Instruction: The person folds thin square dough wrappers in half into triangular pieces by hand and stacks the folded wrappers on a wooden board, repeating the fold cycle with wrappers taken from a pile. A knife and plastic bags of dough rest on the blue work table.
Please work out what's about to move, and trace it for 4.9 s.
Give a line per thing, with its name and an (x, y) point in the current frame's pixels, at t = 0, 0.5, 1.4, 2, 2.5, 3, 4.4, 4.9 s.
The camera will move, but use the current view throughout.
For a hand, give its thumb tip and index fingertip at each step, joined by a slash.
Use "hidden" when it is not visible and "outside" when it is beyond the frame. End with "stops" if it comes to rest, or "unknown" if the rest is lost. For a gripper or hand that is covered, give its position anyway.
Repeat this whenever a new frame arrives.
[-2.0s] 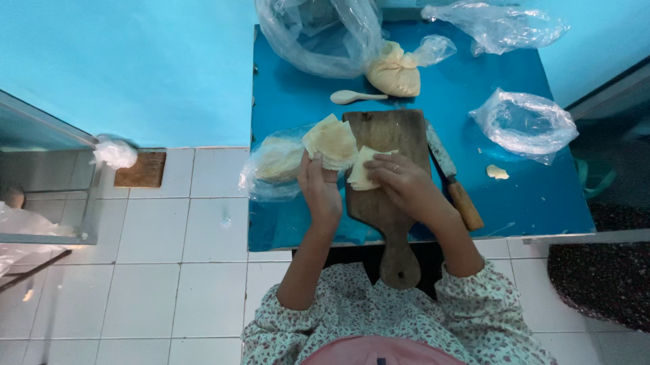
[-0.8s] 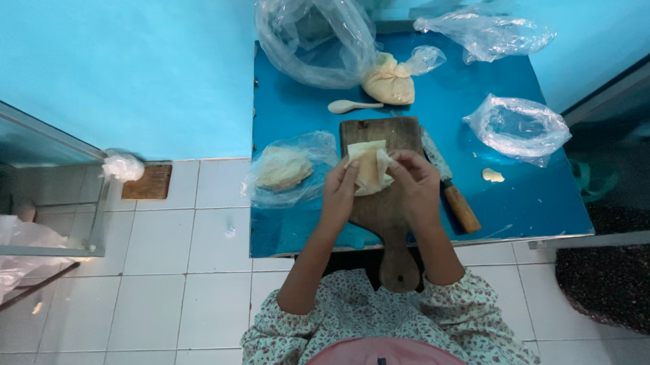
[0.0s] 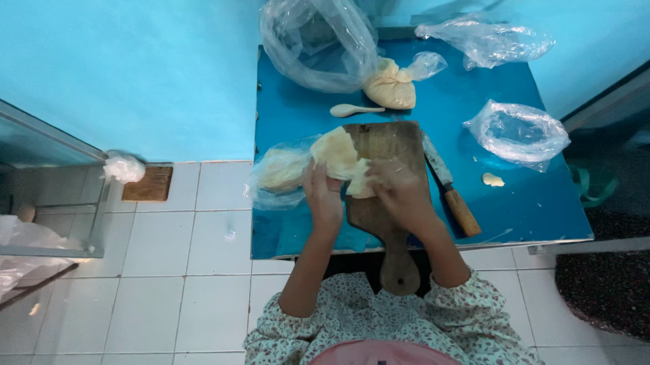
small stack of pale dough wrappers: (334, 152) (372, 154) (334, 152) (373, 156) (364, 155) (332, 154) (335, 154) (368, 156)
left hand: (321, 161)/(325, 146) (367, 170)/(375, 166) (318, 162)/(322, 145) (361, 166)/(371, 171) (349, 163)/(365, 155) (310, 163)/(319, 143) (326, 161)/(328, 146) (361, 172)/(367, 148)
right hand: (371, 182)/(372, 171) (370, 171)/(377, 162) (378, 187)/(368, 174) (369, 175)/(374, 166) (375, 174)/(375, 172) (390, 174)/(389, 165) (391, 160)/(394, 158) (366, 172)/(374, 161)

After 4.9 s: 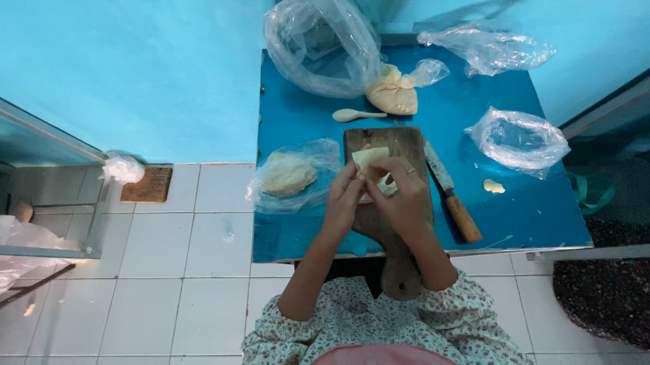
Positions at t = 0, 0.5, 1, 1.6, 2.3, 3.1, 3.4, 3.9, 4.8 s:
small stack of pale dough wrappers: (370, 160) (362, 172) (383, 220) (388, 216) (381, 217) (379, 216) (385, 215) (382, 217) (365, 211)
left hand: (362, 176)/(368, 153) (346, 168)/(353, 156) (356, 182)/(359, 172) (371, 220)/(366, 215) (356, 211)/(353, 208) (377, 226)/(379, 207) (374, 219)/(370, 198) (366, 216)/(359, 205) (356, 208)/(356, 203)
right hand: (367, 177)/(375, 166) (428, 167)/(427, 164) (401, 219)/(406, 197) (407, 216)/(404, 211) (383, 191)/(378, 177) (390, 219)/(393, 213) (402, 215)/(402, 213) (393, 210)/(405, 194) (371, 229)/(376, 224)

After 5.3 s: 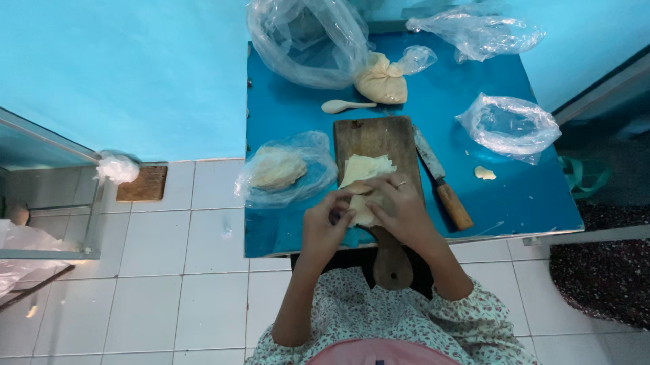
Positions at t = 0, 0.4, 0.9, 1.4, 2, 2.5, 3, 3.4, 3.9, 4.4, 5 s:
small stack of pale dough wrappers: (363, 208) (369, 220) (370, 218) (375, 211) (378, 208) (378, 210) (381, 207) (378, 208) (379, 212) (383, 205) (376, 210)
left hand: (354, 212)/(350, 194) (361, 220)/(360, 200) (363, 224)/(359, 200) (366, 216)/(368, 213) (366, 213)/(373, 205) (376, 228)/(375, 209) (365, 217)/(367, 198) (377, 227)/(372, 200) (372, 226)/(370, 198) (367, 207)/(360, 183) (359, 210)/(359, 197)
right hand: (370, 206)/(369, 186) (370, 214)/(365, 198) (375, 219)/(371, 198) (383, 225)/(384, 223) (387, 222)/(385, 211) (387, 222)/(392, 214) (385, 239)/(388, 231) (381, 218)/(386, 214) (385, 226)/(388, 208) (389, 198)/(395, 182) (379, 236)/(383, 213)

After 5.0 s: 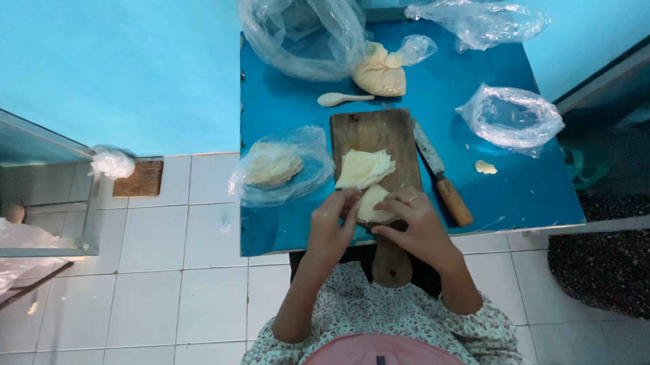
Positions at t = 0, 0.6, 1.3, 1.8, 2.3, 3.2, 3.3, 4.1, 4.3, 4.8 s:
left hand: (358, 205)/(357, 192) (360, 209)/(359, 188) (361, 207)/(359, 179) (365, 200)/(362, 180) (363, 216)/(359, 208) (358, 213)/(356, 206) (359, 213)/(357, 206) (355, 210)/(354, 198) (358, 211)/(354, 204) (367, 211)/(358, 200)
right hand: (377, 231)/(381, 208) (378, 211)/(386, 205) (378, 207)/(385, 203) (383, 203)/(388, 198) (424, 184)/(429, 178) (386, 208)/(388, 199) (385, 209)/(387, 198) (384, 218)/(386, 209) (387, 207)/(391, 198) (385, 212)/(397, 192)

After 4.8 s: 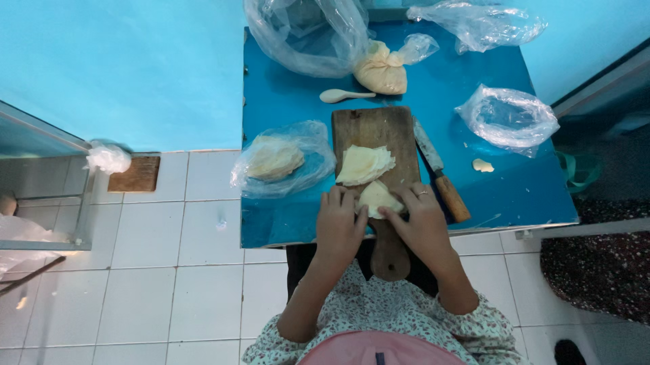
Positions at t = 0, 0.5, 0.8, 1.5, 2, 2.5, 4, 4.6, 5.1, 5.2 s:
small stack of pale dough wrappers: (378, 200) (372, 192) (358, 159) hidden hidden hidden hidden hidden hidden hidden
pile of pale dough wrappers: (365, 164) (365, 164) (365, 164) (366, 165) (376, 178) (371, 179) (368, 164) stops
left hand: (365, 209)/(356, 198) (366, 206)/(354, 188) (353, 174)/(340, 165) (362, 182)/(349, 165) (367, 189)/(364, 166) (360, 179)/(350, 159) (354, 161)/(350, 159) (338, 162)/(350, 148) (335, 158)/(345, 159) (335, 159)/(346, 156)
right hand: (382, 209)/(395, 191) (382, 198)/(388, 181) (365, 161)/(366, 143) (370, 176)/(375, 148) (384, 186)/(380, 164) (376, 178)/(380, 148) (379, 171)/(378, 165) (376, 181)/(372, 161) (374, 172)/(374, 167) (375, 167)/(376, 164)

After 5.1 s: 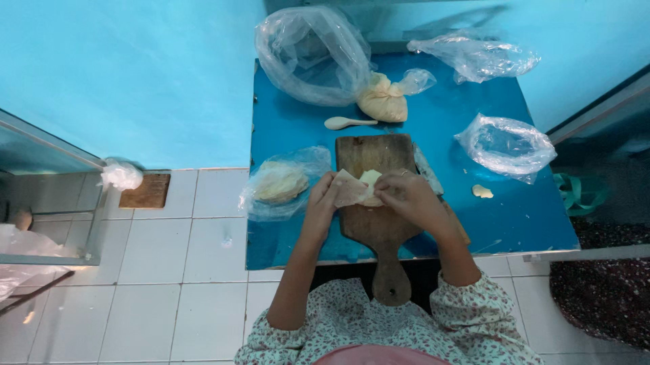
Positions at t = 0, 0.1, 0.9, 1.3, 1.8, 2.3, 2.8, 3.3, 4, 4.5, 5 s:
left hand: (339, 180)/(349, 181) (339, 181)/(350, 178) (344, 180)/(368, 179) (344, 180)/(365, 179) (341, 186)/(349, 166) (362, 184)/(350, 147) (338, 191)/(330, 161) (339, 191)/(332, 161) (348, 186)/(359, 172) (344, 192)/(341, 165) (337, 186)/(333, 161)
right hand: (377, 194)/(378, 189) (379, 189)/(380, 186) (371, 200)/(372, 194) (360, 208)/(361, 200) (389, 188)/(390, 179) (385, 192)/(382, 185) (381, 202)/(381, 194) (380, 196)/(383, 193) (370, 216)/(368, 204) (388, 197)/(389, 189) (384, 198)/(384, 192)

